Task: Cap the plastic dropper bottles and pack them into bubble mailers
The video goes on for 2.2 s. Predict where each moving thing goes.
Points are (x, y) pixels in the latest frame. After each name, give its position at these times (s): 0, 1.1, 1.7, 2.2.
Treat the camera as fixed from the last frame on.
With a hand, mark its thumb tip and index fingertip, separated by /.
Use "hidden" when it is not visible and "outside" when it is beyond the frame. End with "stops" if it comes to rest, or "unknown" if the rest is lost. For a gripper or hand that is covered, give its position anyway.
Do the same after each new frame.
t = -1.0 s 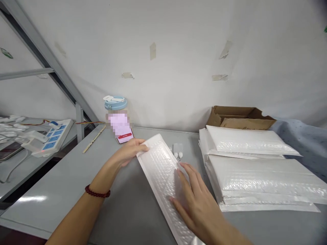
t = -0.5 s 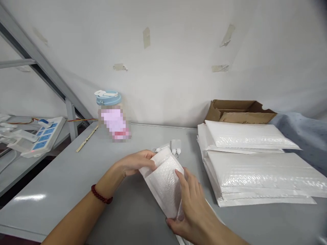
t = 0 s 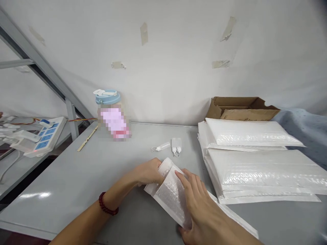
white bubble mailer: (177, 198) (179, 198) (180, 190) (180, 188)
clear plastic dropper bottle: (162, 146) (162, 146) (164, 147) (158, 168)
left hand: (168, 186)/(169, 183) (180, 181)/(172, 192) (162, 151)/(160, 149) (157, 170)/(157, 172)
right hand: (189, 224)/(174, 173) (191, 219)/(174, 175) (195, 215)/(179, 174) (194, 212)/(180, 172)

